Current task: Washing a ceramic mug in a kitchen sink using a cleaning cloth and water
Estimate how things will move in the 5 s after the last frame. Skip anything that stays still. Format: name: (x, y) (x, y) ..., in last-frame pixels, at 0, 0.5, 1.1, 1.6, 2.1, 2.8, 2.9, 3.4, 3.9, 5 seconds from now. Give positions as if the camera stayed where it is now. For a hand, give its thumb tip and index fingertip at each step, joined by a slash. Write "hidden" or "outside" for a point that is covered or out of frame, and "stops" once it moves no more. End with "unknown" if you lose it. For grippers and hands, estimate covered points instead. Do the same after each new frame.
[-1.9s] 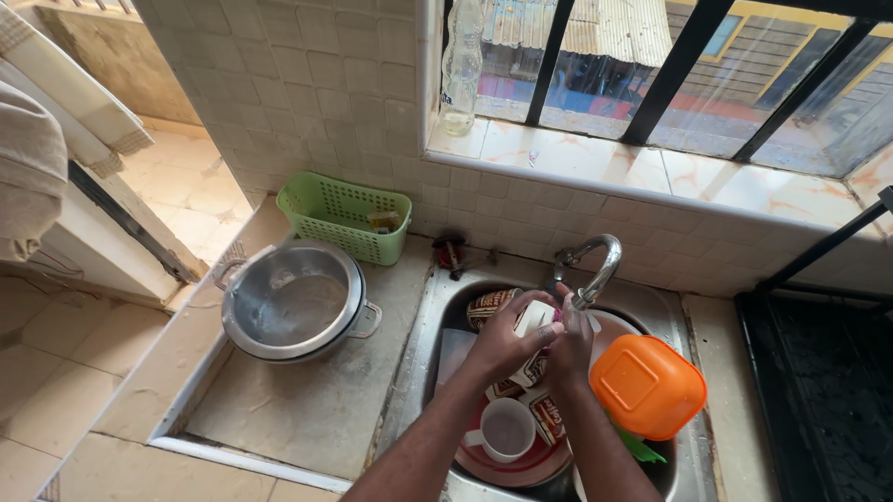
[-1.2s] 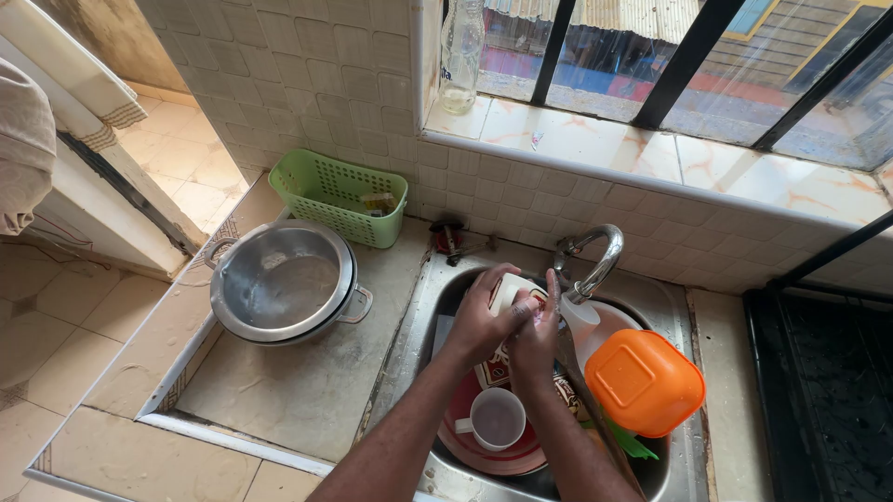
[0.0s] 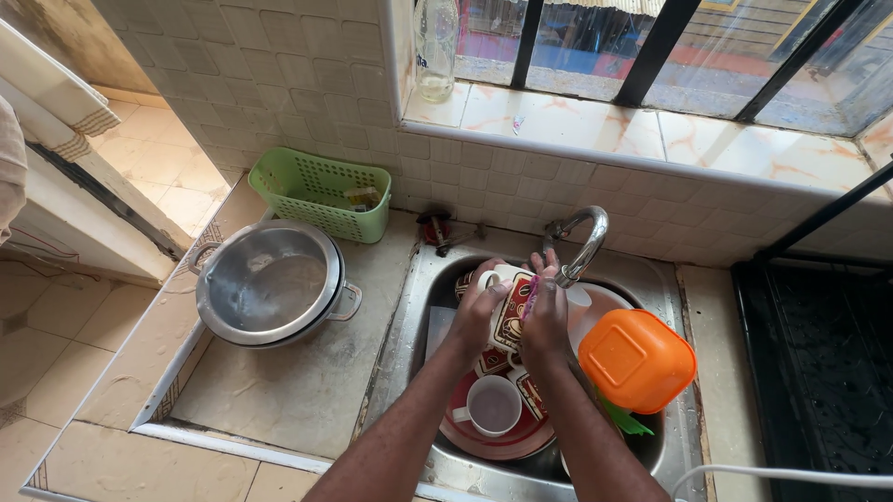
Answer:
red and cream coffee-print ceramic mug: (511, 304) (491, 289) (512, 310) (494, 288) (507, 299) (496, 286) (493, 281) (517, 307) (482, 292) (497, 294)
pink-purple cleaning cloth: (532, 294) (505, 303) (539, 288) (506, 301) (538, 291) (512, 303) (500, 308) (546, 288) (485, 302) (508, 298)
left hand: (514, 288)/(514, 268) (482, 271)/(480, 262) (486, 268)/(512, 268) (469, 276)/(475, 255) (514, 278)/(502, 266) (495, 268)/(477, 244) (497, 269)/(475, 246) (533, 289)/(520, 267) (486, 257)/(483, 266) (499, 266)/(498, 264)
right hand: (552, 272)/(551, 252) (492, 286)/(524, 258) (561, 267)/(540, 256) (487, 285)/(527, 258) (525, 275)/(537, 258) (528, 279)/(514, 269) (517, 278)/(515, 261) (557, 278)/(553, 250) (492, 292)/(505, 257) (503, 292)/(514, 261)

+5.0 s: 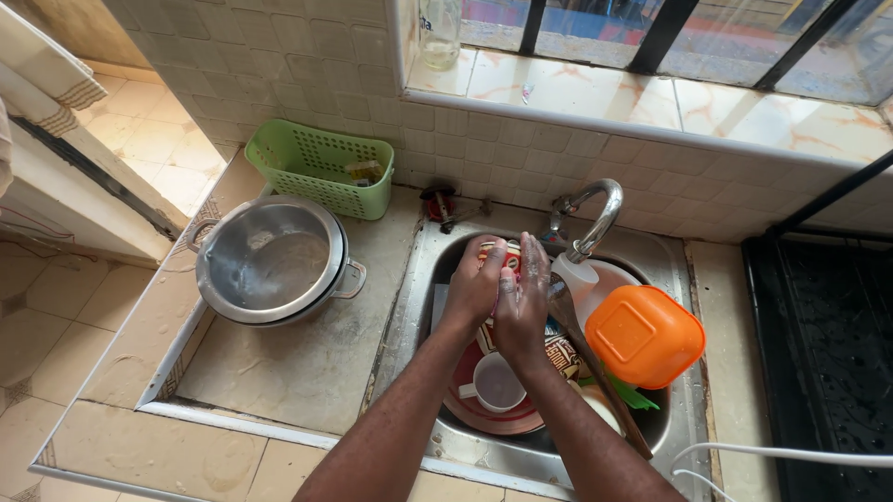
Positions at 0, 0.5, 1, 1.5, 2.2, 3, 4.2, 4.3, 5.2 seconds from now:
red and cream coffee-print ceramic mug: (504, 272) (517, 288) (524, 285) (538, 278) (495, 277) (514, 283) (514, 288) (506, 281) (519, 288)
pink-purple cleaning cloth: (515, 276) (540, 272) (564, 269) (558, 265) (517, 269) (542, 267) (535, 268) (521, 273) (547, 259)
left hand: (507, 243)/(505, 241) (516, 255)/(522, 236) (514, 247)/(534, 269) (551, 274)/(542, 260) (518, 248)/(483, 252) (536, 257)/(522, 248) (527, 253)/(516, 248) (518, 250)/(507, 248) (526, 247)/(528, 245)
right hand: (509, 270)/(521, 238) (552, 250)/(534, 277) (561, 249)/(554, 265) (566, 248)/(552, 265) (513, 263)/(506, 246) (540, 255)/(554, 236) (549, 257)/(548, 229) (535, 259)/(536, 229) (561, 248)/(548, 233)

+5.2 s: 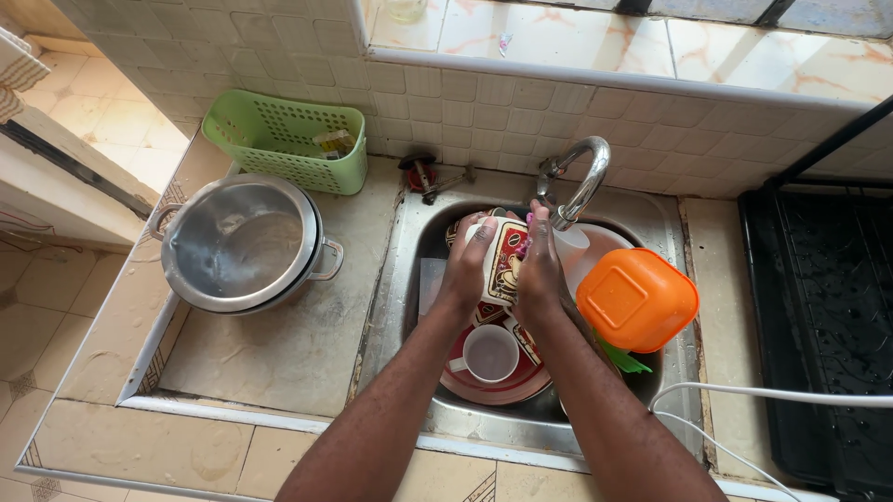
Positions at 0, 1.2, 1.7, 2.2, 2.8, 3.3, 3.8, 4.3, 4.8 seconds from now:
red and cream coffee-print ceramic mug: (501, 259) (490, 250) (493, 242) (495, 256) (475, 237) (490, 251) (490, 248) (486, 239) (511, 258)
pink-purple cleaning cloth: (530, 226) (510, 241) (509, 242) (523, 234) (483, 251) (506, 239) (512, 244) (501, 250) (545, 233)
left hand: (504, 216)/(508, 213) (460, 210)/(475, 214) (475, 209)/(485, 211) (463, 218)/(480, 213) (466, 224)/(455, 209) (492, 217)/(486, 216) (470, 208)/(481, 220) (486, 210)/(475, 204) (516, 228)/(512, 213)
right hand: (543, 214)/(532, 198) (521, 223)/(509, 208) (492, 229)/(521, 201) (535, 211)/(508, 208) (473, 239)/(508, 211) (510, 220)/(528, 200) (518, 220)/(508, 196) (487, 239)/(514, 202) (556, 221)/(546, 199)

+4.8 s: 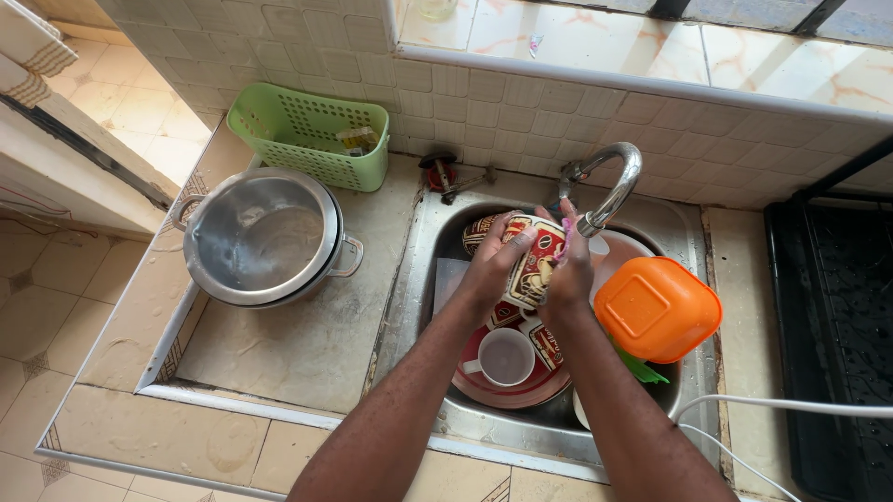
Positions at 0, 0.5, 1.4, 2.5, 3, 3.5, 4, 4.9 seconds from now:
red and cream coffee-print ceramic mug: (530, 261) (499, 241) (531, 268) (524, 248) (522, 247) (514, 240) (522, 244) (499, 234)
pink-purple cleaning cloth: (565, 237) (506, 257) (562, 233) (554, 239) (561, 225) (538, 239) (532, 236) (514, 235)
left hand: (539, 232)/(533, 216) (496, 211)/(485, 207) (531, 229)/(534, 228) (522, 229)/(521, 207) (524, 232)/(517, 197) (510, 227)/(495, 201) (522, 232)/(506, 200) (483, 204)/(478, 189)
right hand: (577, 225)/(567, 202) (518, 242)/(527, 206) (572, 224)/(553, 202) (541, 226)/(548, 220) (552, 207)/(545, 213) (523, 228)/(538, 198) (536, 229)/(544, 194) (522, 236)/(529, 207)

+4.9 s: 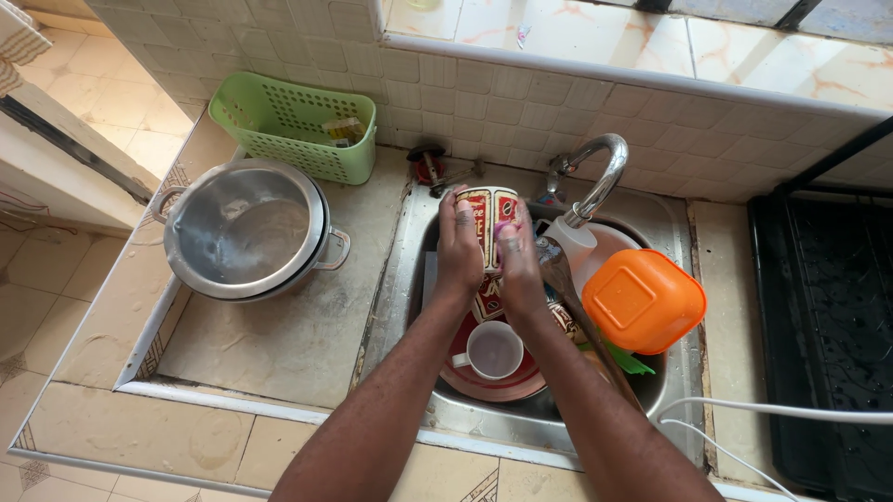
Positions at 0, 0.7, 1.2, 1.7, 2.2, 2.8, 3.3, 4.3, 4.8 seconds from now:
red and cream coffee-print ceramic mug: (488, 227) (474, 219) (462, 220) (456, 223) (459, 222) (469, 221) (489, 230) (493, 239) (496, 242)
pink-purple cleaning cloth: (504, 229) (486, 243) (484, 242) (476, 249) (516, 227) (490, 204) (513, 210) (523, 215) (519, 224)
left hand: (472, 196)/(467, 182) (461, 196)/(489, 200) (454, 201)/(478, 202) (442, 196)/(473, 202) (439, 199)/(470, 204) (452, 196)/(482, 191) (474, 199)/(503, 200) (463, 204)/(482, 205) (492, 206)/(485, 195)
right hand: (512, 229)/(518, 201) (481, 238)/(495, 207) (483, 237)/(490, 213) (468, 248)/(478, 214) (529, 213)/(535, 218) (503, 232)/(503, 224) (510, 225)/(516, 194) (520, 228)/(520, 194) (514, 230)/(523, 189)

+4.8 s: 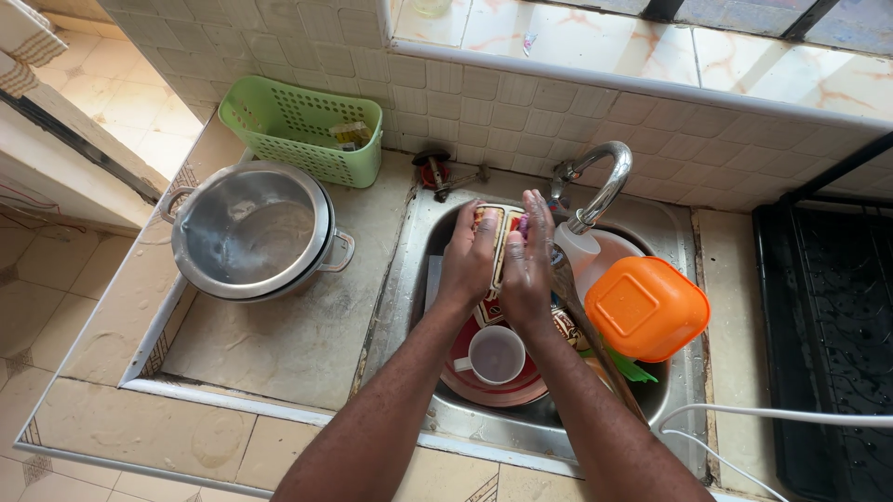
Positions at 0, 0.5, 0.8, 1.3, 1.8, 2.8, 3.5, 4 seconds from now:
red and cream coffee-print ceramic mug: (500, 245) (507, 250) (500, 242) (500, 235) (515, 237) (482, 228) (505, 242) (483, 235)
pink-purple cleaning cloth: (523, 227) (550, 225) (533, 238) (531, 232) (551, 236) (506, 239) (538, 221) hidden
left hand: (496, 210)/(490, 198) (497, 213)/(511, 198) (470, 199)/(512, 216) (477, 195)/(490, 221) (513, 209)/(494, 202) (493, 207)/(472, 194) (521, 224)/(501, 212) (507, 212)/(481, 205)
right hand: (517, 233)/(527, 193) (539, 223)/(534, 206) (498, 239)/(532, 204) (482, 244)/(534, 203) (517, 230)/(545, 208) (491, 247)/(496, 206) (528, 229)/(557, 188) (506, 238)/(494, 204)

